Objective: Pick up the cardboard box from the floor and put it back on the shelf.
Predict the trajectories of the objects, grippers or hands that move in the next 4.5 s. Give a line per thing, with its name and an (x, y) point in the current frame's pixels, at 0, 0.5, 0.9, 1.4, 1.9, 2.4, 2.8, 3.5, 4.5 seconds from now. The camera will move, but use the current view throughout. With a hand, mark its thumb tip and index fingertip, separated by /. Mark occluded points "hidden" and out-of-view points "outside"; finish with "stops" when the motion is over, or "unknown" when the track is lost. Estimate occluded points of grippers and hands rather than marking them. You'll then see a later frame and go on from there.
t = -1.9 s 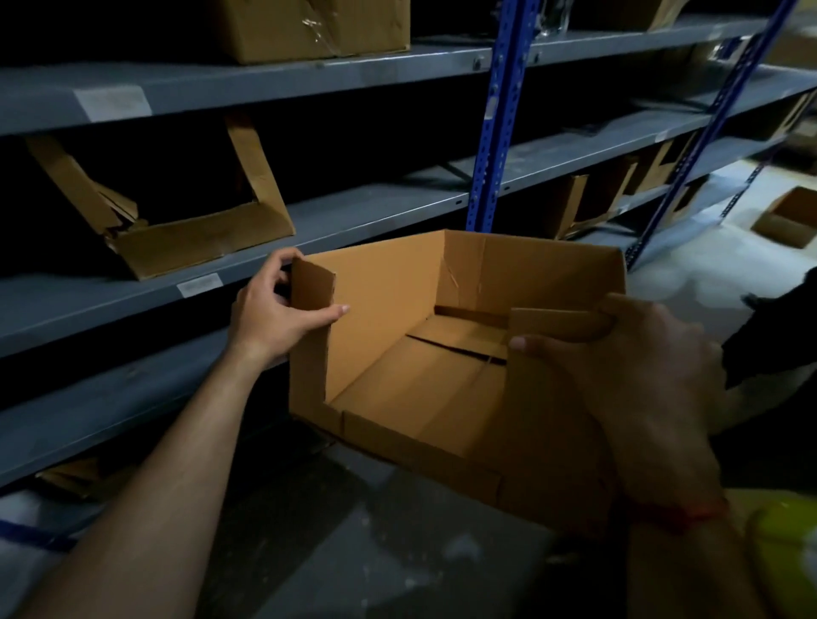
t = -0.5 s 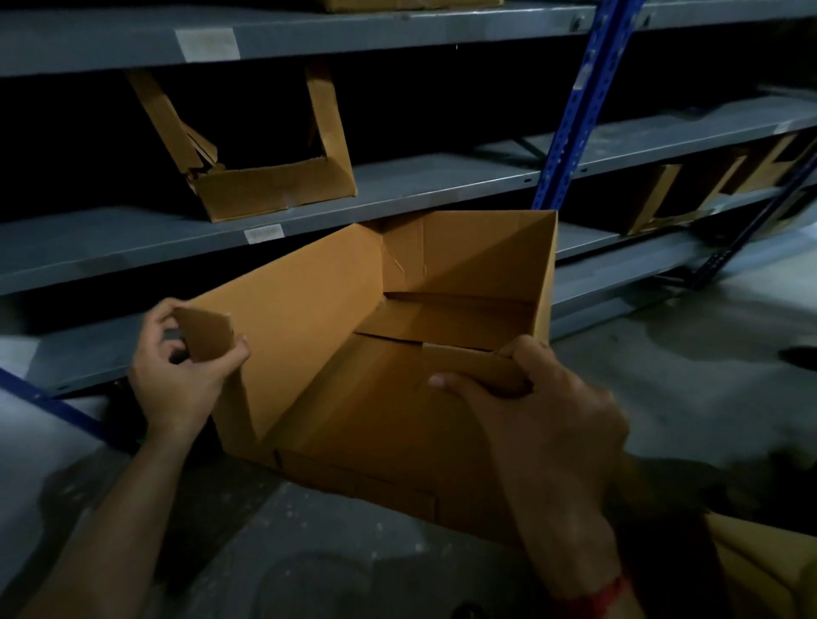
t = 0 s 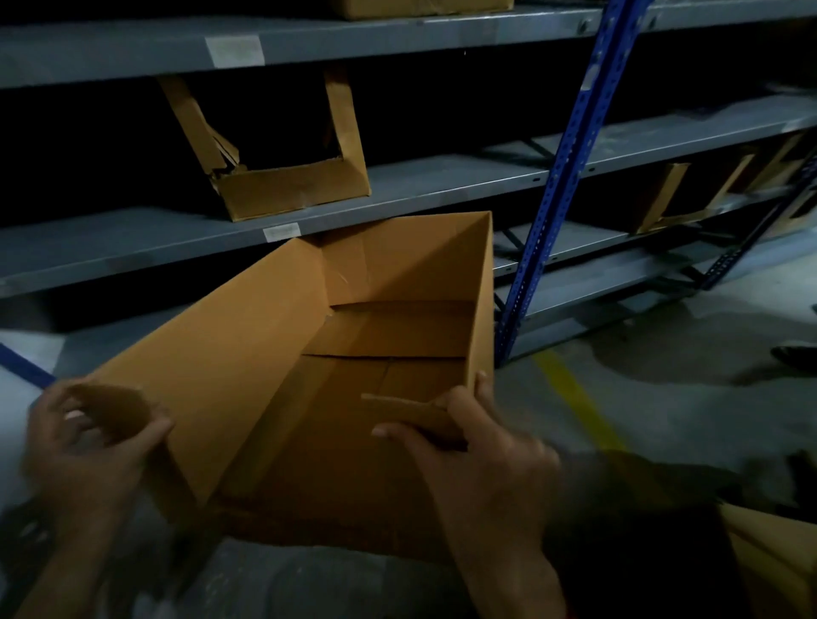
wide cardboard box with cut-out front: (338, 389) (345, 381) (354, 350) (298, 336) (287, 312) (344, 288) (266, 302) (149, 321) (158, 314)
right hand: (376, 423)/(426, 415) (430, 425)/(456, 404) (443, 383)/(460, 369) (375, 354)/(382, 350) (354, 305)/(361, 303) (411, 276)/(415, 265) (333, 270)/(330, 257) (211, 265)/(220, 266) (176, 226)/(198, 225)

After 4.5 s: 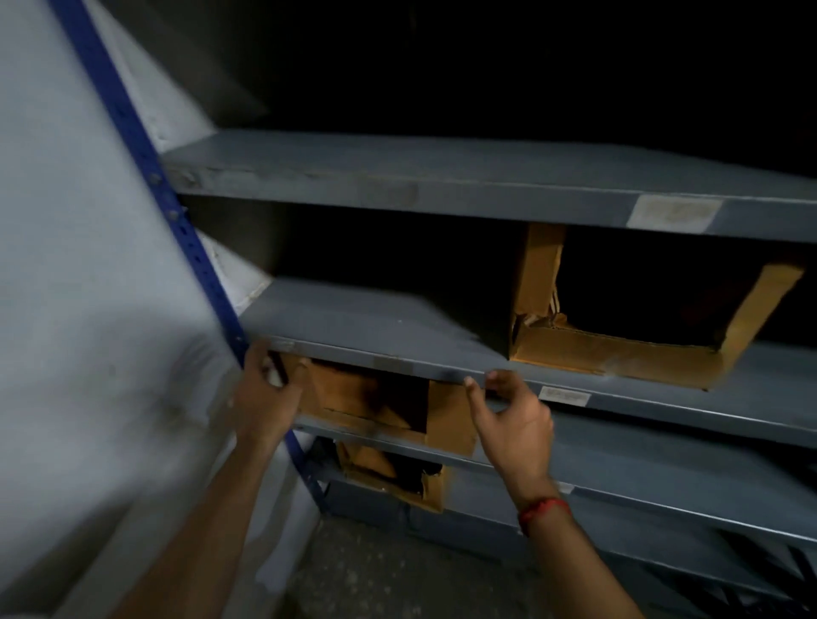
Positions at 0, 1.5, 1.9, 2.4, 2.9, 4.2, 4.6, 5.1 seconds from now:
narrow cardboard box with torn front: (393, 473) (393, 473) (389, 489) (403, 503) (406, 508) (391, 566) (393, 604) outside
left hand: (301, 365)/(278, 349) (350, 463)/(328, 443) (356, 460)/(348, 447) (366, 480)/(355, 464) (362, 483)/(351, 460) outside outside outside
right hand: (473, 380)/(490, 378) (419, 490)/(450, 474) (421, 482)/(449, 464) (444, 504)/(461, 486) (445, 511)/(460, 498) outside outside outside

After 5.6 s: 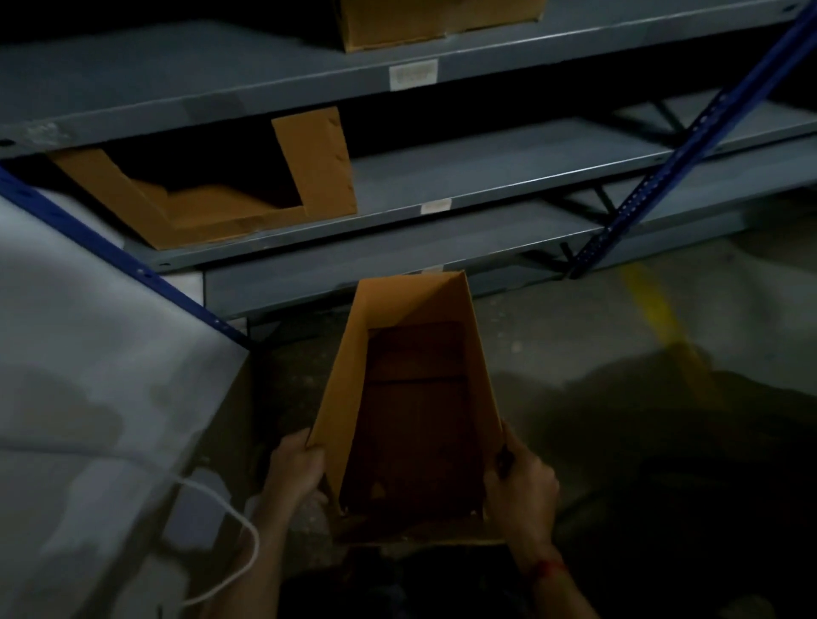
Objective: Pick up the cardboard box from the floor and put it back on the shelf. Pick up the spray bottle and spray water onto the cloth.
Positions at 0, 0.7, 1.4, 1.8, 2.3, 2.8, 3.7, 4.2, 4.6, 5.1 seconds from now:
narrow cardboard box with torn front: (408, 402) (671, 338) (778, 230) (780, 225) (735, 249) (723, 256) outside hidden hidden hidden
left hand: (320, 442)/(331, 441) (575, 294)/(589, 305) (713, 193)/(732, 194) (724, 197)/(720, 190) (682, 232)/(680, 226) (650, 247)/(649, 237) outside outside outside outside
right hand: (493, 458)/(494, 421) (751, 380)/(746, 364) outside (809, 280)/(812, 274) (725, 305)/(734, 303) (689, 292)/(707, 304) outside outside outside outside

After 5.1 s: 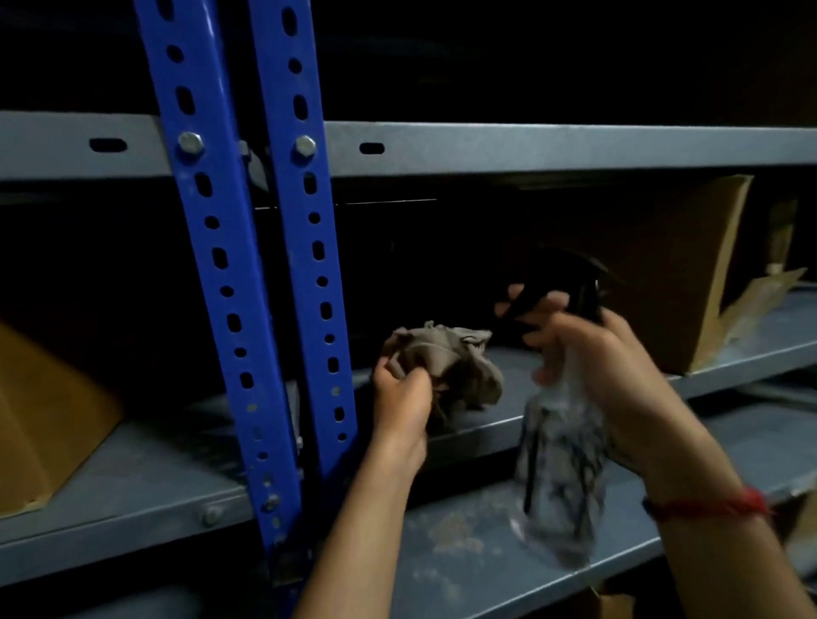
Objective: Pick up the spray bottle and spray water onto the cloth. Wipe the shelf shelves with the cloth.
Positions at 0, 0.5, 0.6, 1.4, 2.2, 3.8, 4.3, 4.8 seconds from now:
clear spray bottle with black trigger: (564, 428) (564, 556) (560, 571) (575, 581) (536, 359) (483, 335) hidden hidden
crumpled grey cloth: (444, 364) (440, 363) (438, 367) (446, 382) (422, 336) hidden hidden hidden
left hand: (429, 372)/(418, 338) (405, 345)/(445, 328) (410, 341)/(435, 336) (445, 382)/(433, 350) (440, 323)/(425, 311) unknown
right hand: (537, 331)/(511, 299) (479, 491)/(493, 492) (477, 512)/(497, 504) (506, 536)/(498, 520) (517, 265)/(511, 267) unknown

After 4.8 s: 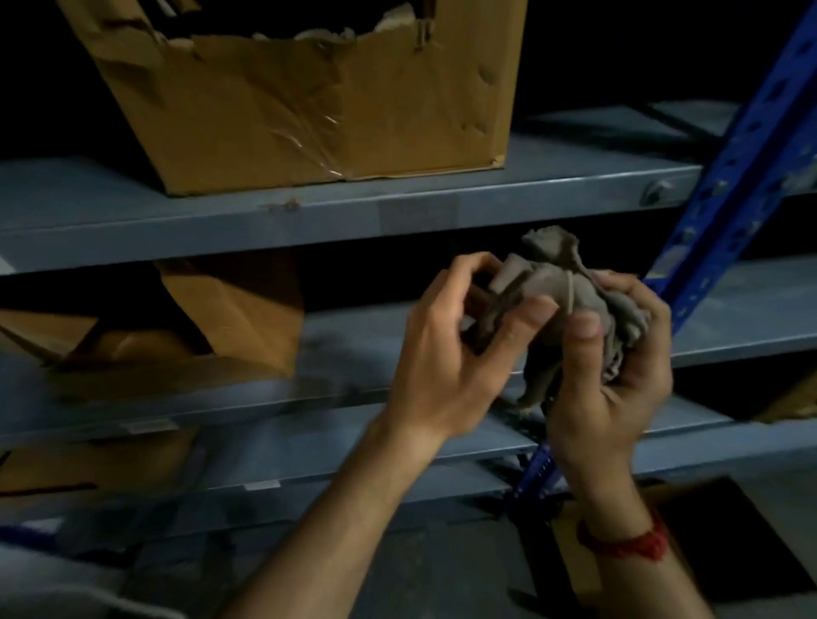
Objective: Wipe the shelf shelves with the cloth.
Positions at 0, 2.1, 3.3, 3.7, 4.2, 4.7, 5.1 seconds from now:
crumpled grey cloth: hidden (516, 490) (534, 464) (511, 491) (514, 485) (449, 494) (467, 494)

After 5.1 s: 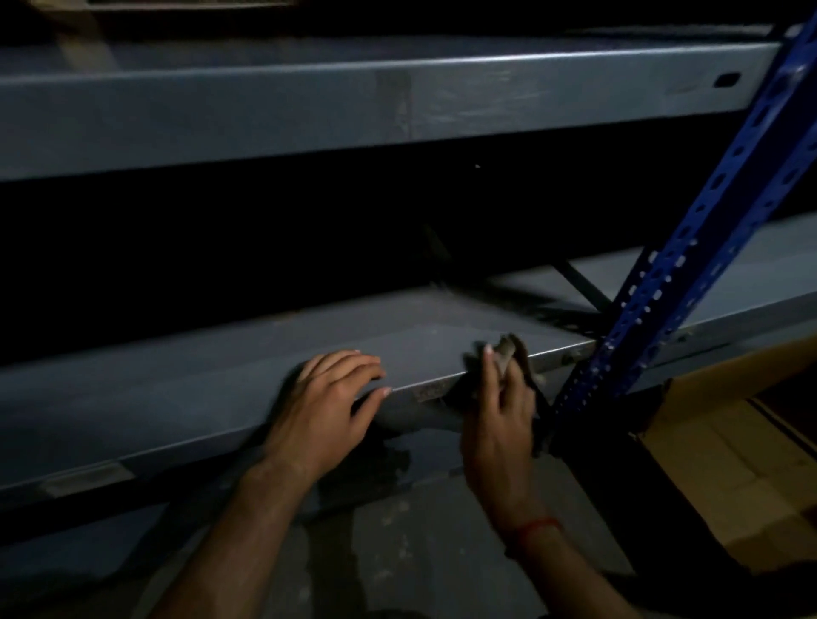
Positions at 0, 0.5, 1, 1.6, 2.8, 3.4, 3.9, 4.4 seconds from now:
crumpled grey cloth: (504, 364) (509, 362) (379, 391) (379, 380) (415, 386) (222, 437) (4, 478) (166, 454)
left hand: (381, 391)/(375, 381) (313, 416)/(306, 388) (313, 415)/(302, 385) (309, 414)/(301, 383) (112, 470)/(137, 436) outside outside outside
right hand: (481, 408)/(494, 352) (524, 392)/(513, 352) (371, 424)/(367, 385) (385, 416)/(370, 385) (411, 410)/(404, 372) (234, 449)/(222, 410) (4, 504)/outside (153, 465)/(161, 433)

